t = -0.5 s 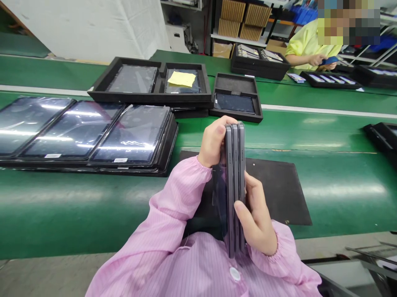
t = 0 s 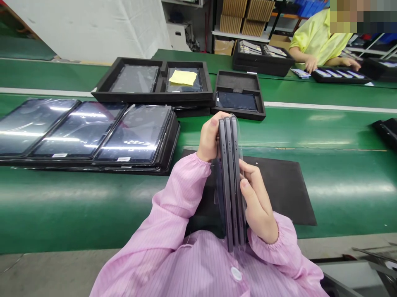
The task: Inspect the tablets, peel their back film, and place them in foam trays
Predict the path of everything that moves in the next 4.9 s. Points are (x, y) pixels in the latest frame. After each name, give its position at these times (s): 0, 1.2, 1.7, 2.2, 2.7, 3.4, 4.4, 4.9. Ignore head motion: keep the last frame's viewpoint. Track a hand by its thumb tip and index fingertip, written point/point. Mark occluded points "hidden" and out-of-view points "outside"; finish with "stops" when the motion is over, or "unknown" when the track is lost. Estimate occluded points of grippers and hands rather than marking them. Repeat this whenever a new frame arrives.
stack of three gray tablets: (231, 181) (210, 164) (210, 164) (209, 165) (210, 164) (210, 164) (210, 168) (210, 168)
yellow cloth: (183, 78) (182, 77) (186, 83) (186, 87) (189, 92) stops
left hand: (212, 116)/(231, 127) (188, 115)/(212, 130) (188, 114)/(212, 130) stops
right hand: (244, 179)/(236, 161) (180, 81)/(180, 76) (186, 89)/(186, 85) (188, 101)/(187, 97) (189, 96)/(189, 92) (188, 97)/(188, 93) (190, 103)/(188, 99) (190, 102)/(188, 98)

